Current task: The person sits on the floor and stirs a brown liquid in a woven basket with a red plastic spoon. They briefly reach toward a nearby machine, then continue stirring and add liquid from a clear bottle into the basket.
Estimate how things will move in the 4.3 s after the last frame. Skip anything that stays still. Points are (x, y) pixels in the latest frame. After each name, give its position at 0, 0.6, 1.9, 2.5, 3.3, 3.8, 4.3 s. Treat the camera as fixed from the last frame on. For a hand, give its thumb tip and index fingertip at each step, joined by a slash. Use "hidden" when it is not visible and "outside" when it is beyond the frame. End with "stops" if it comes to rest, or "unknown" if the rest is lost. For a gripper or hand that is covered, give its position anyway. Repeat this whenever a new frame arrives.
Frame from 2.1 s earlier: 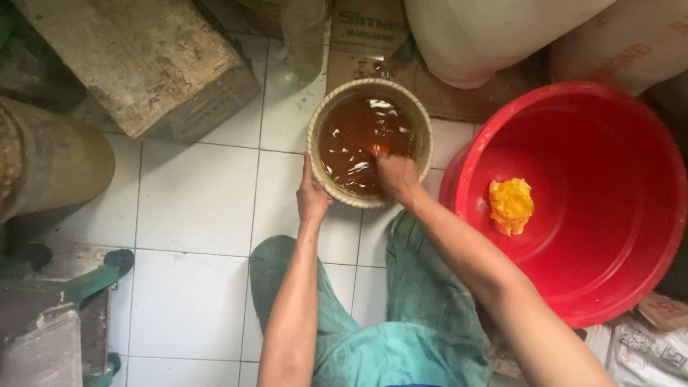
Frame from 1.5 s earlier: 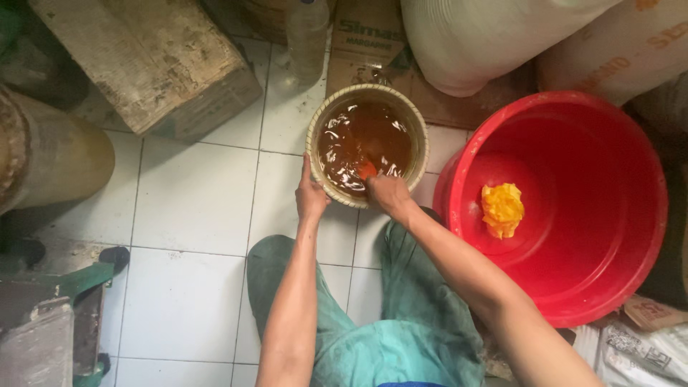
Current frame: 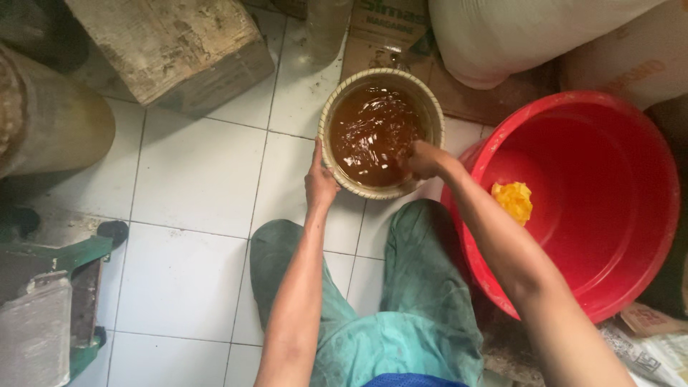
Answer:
red plastic spoon: (406, 157) (365, 135) (351, 142) (394, 145) (379, 175) (369, 125) (388, 169)
right hand: (398, 162)/(407, 170) (368, 125)/(362, 127) (355, 159)/(360, 156) (394, 165)/(400, 156) (385, 188)/(388, 187) (367, 139)/(368, 139) (391, 186)/(390, 176)

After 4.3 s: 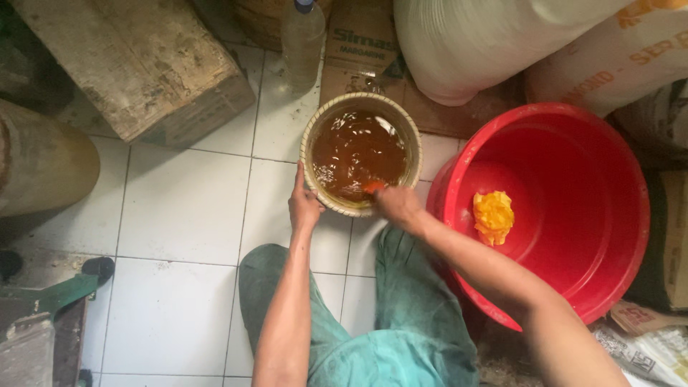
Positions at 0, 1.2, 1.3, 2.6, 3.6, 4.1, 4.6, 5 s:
red plastic spoon: (373, 187) (365, 144) (347, 148) (374, 190) (388, 162) (343, 188) (369, 141) (348, 192)
right hand: (377, 203)/(376, 193) (361, 168)/(369, 152) (351, 161)/(347, 154) (382, 206)/(386, 205) (391, 180)/(386, 164) (348, 203)/(352, 200) (375, 160)/(372, 153) (351, 208)/(357, 204)

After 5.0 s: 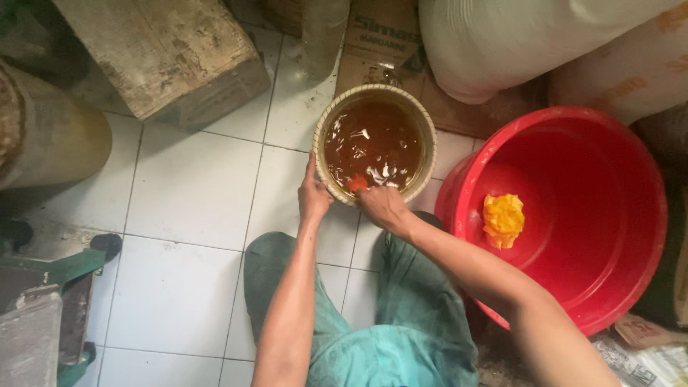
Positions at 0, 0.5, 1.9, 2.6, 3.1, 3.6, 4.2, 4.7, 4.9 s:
red plastic spoon: (357, 185) (373, 143) (377, 137) (382, 181) (384, 139) (379, 162) (383, 164) (369, 147) (374, 169)
right hand: (359, 201)/(365, 197) (382, 160)/(378, 153) (382, 155)/(384, 151) (392, 199)/(393, 193) (390, 149)/(387, 142) (389, 180)/(387, 176) (387, 185)/(392, 177) (381, 166)/(379, 163) (383, 189)/(385, 183)

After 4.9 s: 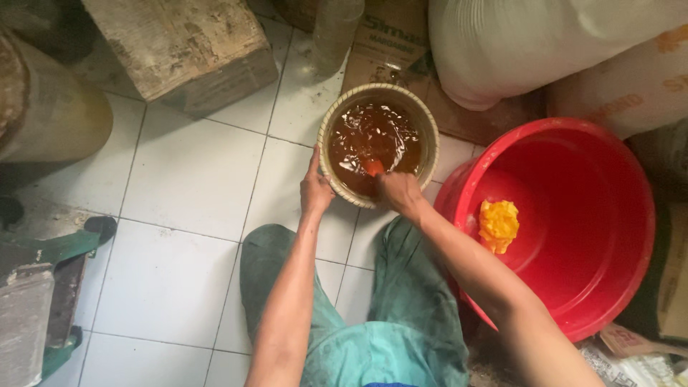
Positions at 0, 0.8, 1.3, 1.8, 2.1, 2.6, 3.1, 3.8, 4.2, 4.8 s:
red plastic spoon: (374, 169) (381, 135) (372, 182) (388, 138) (350, 158) (402, 152) (351, 172) (362, 135) (378, 189) (352, 154)
right hand: (382, 188)/(384, 183) (387, 170)/(387, 148) (379, 198)/(383, 193) (391, 157)/(385, 142) (348, 174)/(356, 171) (409, 167)/(399, 152) (353, 191)/(361, 187) (368, 151)/(367, 145) (388, 203)/(384, 198) (356, 172)/(356, 165)

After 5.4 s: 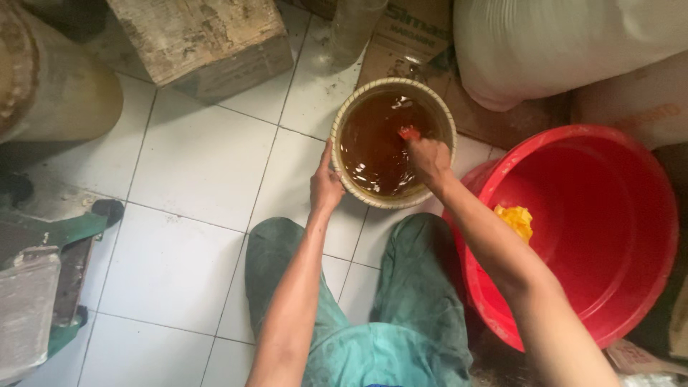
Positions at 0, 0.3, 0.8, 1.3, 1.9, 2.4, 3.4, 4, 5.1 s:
red plastic spoon: (409, 134) (362, 153) (414, 142) (373, 181) (387, 130) (388, 176) (389, 158) (378, 160) (408, 169)
right hand: (409, 153)/(406, 136) (364, 169)/(363, 164) (420, 158)/(418, 153) (375, 196)/(380, 195) (387, 149)/(390, 144) (385, 195)/(394, 188) (396, 177)/(397, 174) (386, 175)/(388, 161) (410, 186)/(411, 171)

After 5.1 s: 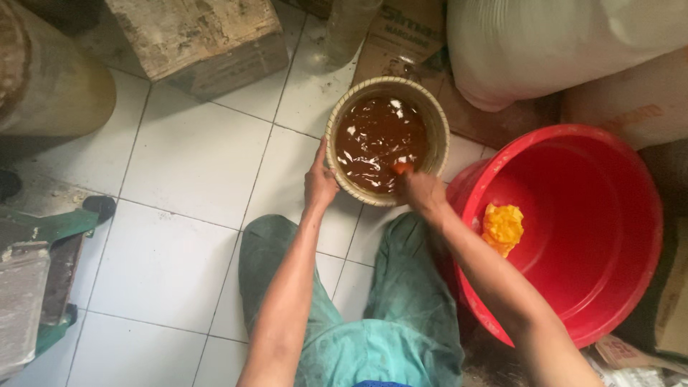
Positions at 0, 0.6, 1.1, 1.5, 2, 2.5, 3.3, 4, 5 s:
red plastic spoon: (402, 169) (355, 144) (408, 166) (376, 129) (387, 184) (383, 129) (408, 146) (382, 185) (392, 183)
right hand: (404, 185)/(405, 170) (358, 166)/(362, 160) (409, 187)/(407, 167) (382, 148)/(381, 149) (393, 195)/(380, 181) (386, 149)/(389, 149) (408, 165)/(408, 147) (385, 199)/(380, 187) (399, 195)/(393, 185)

